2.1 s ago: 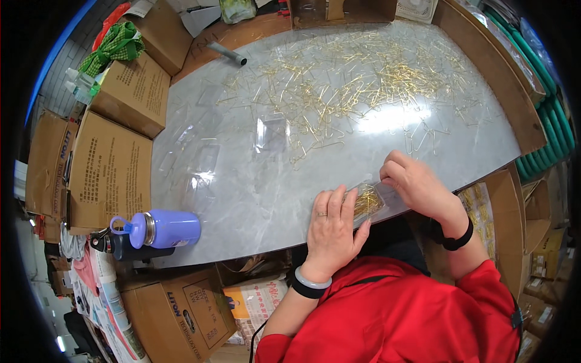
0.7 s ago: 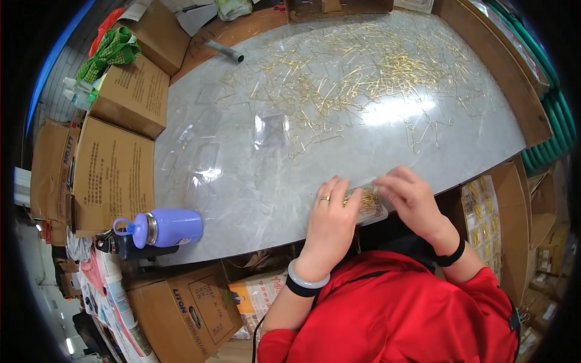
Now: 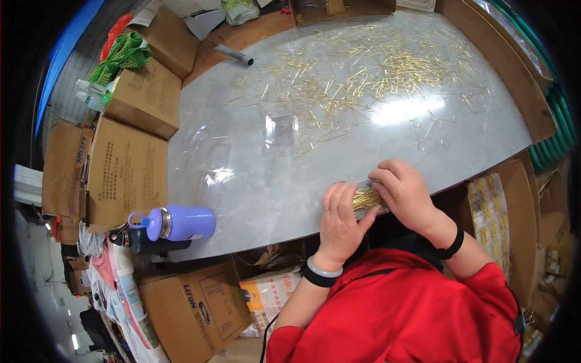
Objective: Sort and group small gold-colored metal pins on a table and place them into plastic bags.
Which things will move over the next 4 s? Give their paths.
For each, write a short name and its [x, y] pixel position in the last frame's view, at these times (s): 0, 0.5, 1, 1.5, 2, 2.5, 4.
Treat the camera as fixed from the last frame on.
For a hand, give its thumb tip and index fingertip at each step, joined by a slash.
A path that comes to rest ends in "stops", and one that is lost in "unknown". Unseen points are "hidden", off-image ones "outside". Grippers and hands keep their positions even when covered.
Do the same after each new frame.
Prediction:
clear plastic tray filled with gold pins: [368, 197] [352, 202] [346, 205] [353, 199] [374, 199] [303, 189] [292, 191]
bunch of gold pins: hidden hidden hidden hidden hidden [347, 131] [376, 134]
left hand: [374, 207]/[356, 184] [370, 206]/[338, 179] [371, 204]/[329, 178] [369, 201]/[332, 170] [378, 203]/[358, 169] [317, 194]/[288, 174] [339, 206]/[339, 184]
right hand: [380, 183]/[379, 175] [363, 192]/[355, 192] [348, 186]/[346, 180] [355, 186]/[355, 180] [327, 127]/[325, 116] [350, 185]/[338, 152] [365, 173]/[365, 149]

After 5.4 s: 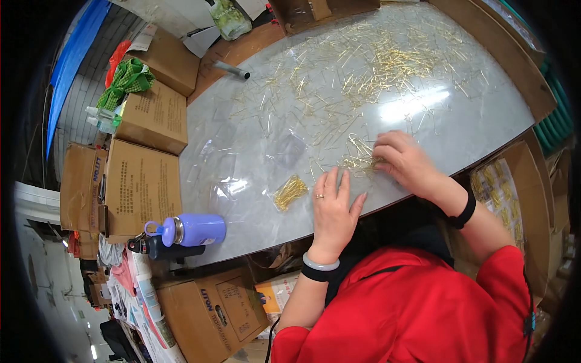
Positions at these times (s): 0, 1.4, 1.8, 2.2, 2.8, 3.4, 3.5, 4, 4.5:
bunch of gold pins: [361, 156] [361, 176] [356, 181] [364, 174] [364, 181] [352, 189] [346, 190] [353, 183] [360, 187]
left hand: [360, 195]/[347, 173] [364, 193]/[351, 165] [361, 200]/[336, 177] [363, 192]/[352, 164] [364, 193]/[355, 161] [348, 213]/[327, 181] [346, 209]/[327, 182] [354, 207]/[332, 177] [351, 201]/[346, 170]
right hand: [377, 173]/[375, 152] [375, 179]/[371, 152] [375, 193]/[368, 157] [396, 179]/[377, 154] [372, 185]/[364, 161] [370, 196]/[356, 165] [366, 202]/[350, 175] [380, 184]/[363, 169] [366, 197]/[350, 156]

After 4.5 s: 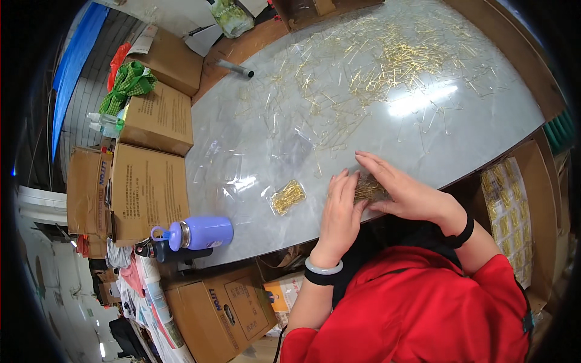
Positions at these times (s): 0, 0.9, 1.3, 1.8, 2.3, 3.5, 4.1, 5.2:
bunch of gold pins: [369, 189] [356, 193] [364, 189] [377, 189] [381, 187] [381, 191] [375, 187] [381, 187]
left hand: [359, 202]/[354, 171] [350, 214]/[338, 184] [364, 205]/[353, 169] [366, 206]/[365, 179] [370, 204]/[372, 179] [369, 204]/[371, 185] [367, 199]/[350, 166] [368, 200]/[367, 171]
right hand: [374, 199]/[357, 157] [373, 203]/[357, 180] [377, 195]/[362, 169] [383, 187]/[372, 159] [334, 151]/[331, 133] [378, 169]/[374, 160] [378, 173]/[368, 166] [404, 189]/[397, 176]

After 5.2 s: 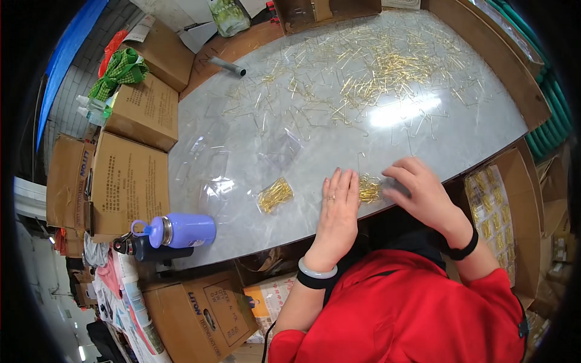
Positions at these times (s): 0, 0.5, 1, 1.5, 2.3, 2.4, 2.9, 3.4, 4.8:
clear plastic tray: [282, 149] [282, 149] [282, 149] [282, 149] [282, 149] [282, 149] [282, 149] [280, 152] [349, 195]
bunch of gold pins: [369, 189] [365, 190] [370, 191] [366, 191] [342, 196] [343, 195] [346, 190] [347, 190] [369, 153]
left hand: [355, 201]/[355, 172] [353, 203]/[353, 176] [355, 203]/[358, 177] [354, 203]/[353, 176] [344, 216]/[324, 184] [339, 215]/[319, 186] [345, 205]/[338, 182] [264, 158]/[261, 170] [329, 200]/[332, 203]
right hand: [392, 191]/[385, 178] [374, 172]/[362, 162] [387, 198]/[377, 175] [380, 204]/[366, 173] [366, 203]/[351, 186] [367, 202]/[352, 187] [372, 197]/[356, 182] [376, 192]/[356, 182] [358, 161]/[359, 155]

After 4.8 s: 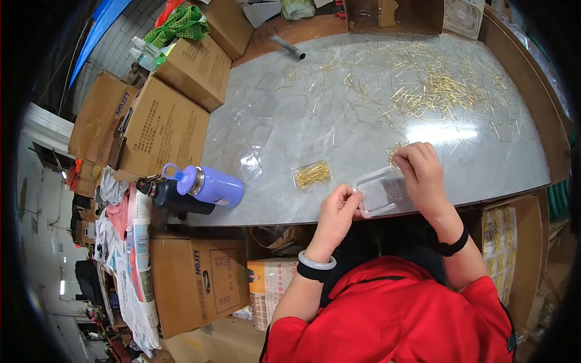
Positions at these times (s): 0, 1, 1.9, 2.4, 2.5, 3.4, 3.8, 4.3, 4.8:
clear plastic tray: [381, 191] [382, 204] [394, 199] [393, 202] [395, 201] [400, 202] [395, 214] [405, 199] [358, 159]
left hand: [360, 193]/[361, 197] [367, 197]/[376, 191] [391, 210]/[385, 205] [381, 212]/[384, 208] [383, 213]/[390, 207] [381, 209]/[383, 223] [375, 205]/[381, 207] [381, 205]/[386, 216] [350, 168]/[357, 158]
right hand: [395, 164]/[398, 158] [389, 224]/[384, 214] [402, 207]/[401, 203] [396, 213]/[396, 207] [398, 211]/[397, 205] [405, 211]/[408, 204] [396, 214]/[394, 204] [401, 213]/[400, 206] [441, 182]/[438, 173]

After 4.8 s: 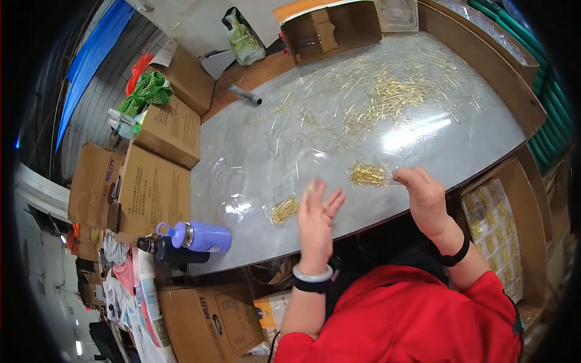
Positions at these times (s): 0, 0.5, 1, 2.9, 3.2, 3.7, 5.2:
clear plastic tray: [320, 186] [321, 207] [363, 267] [361, 198] [360, 198] [359, 200] [321, 193]
bunch of gold pins: [369, 174] [369, 174] [358, 195] [362, 198] [360, 198] [359, 200] [321, 193]
left hand: [315, 195]/[322, 184] [317, 201]/[319, 189] [344, 258]/[353, 251] [362, 212]/[350, 190] [361, 212]/[353, 194] unknown
right hand: [403, 184]/[396, 177] [379, 196]/[379, 169] [378, 203]/[365, 187] [372, 208]/[362, 182] [370, 197]/[365, 174] [375, 215]/[363, 195] [371, 180]/[368, 154]

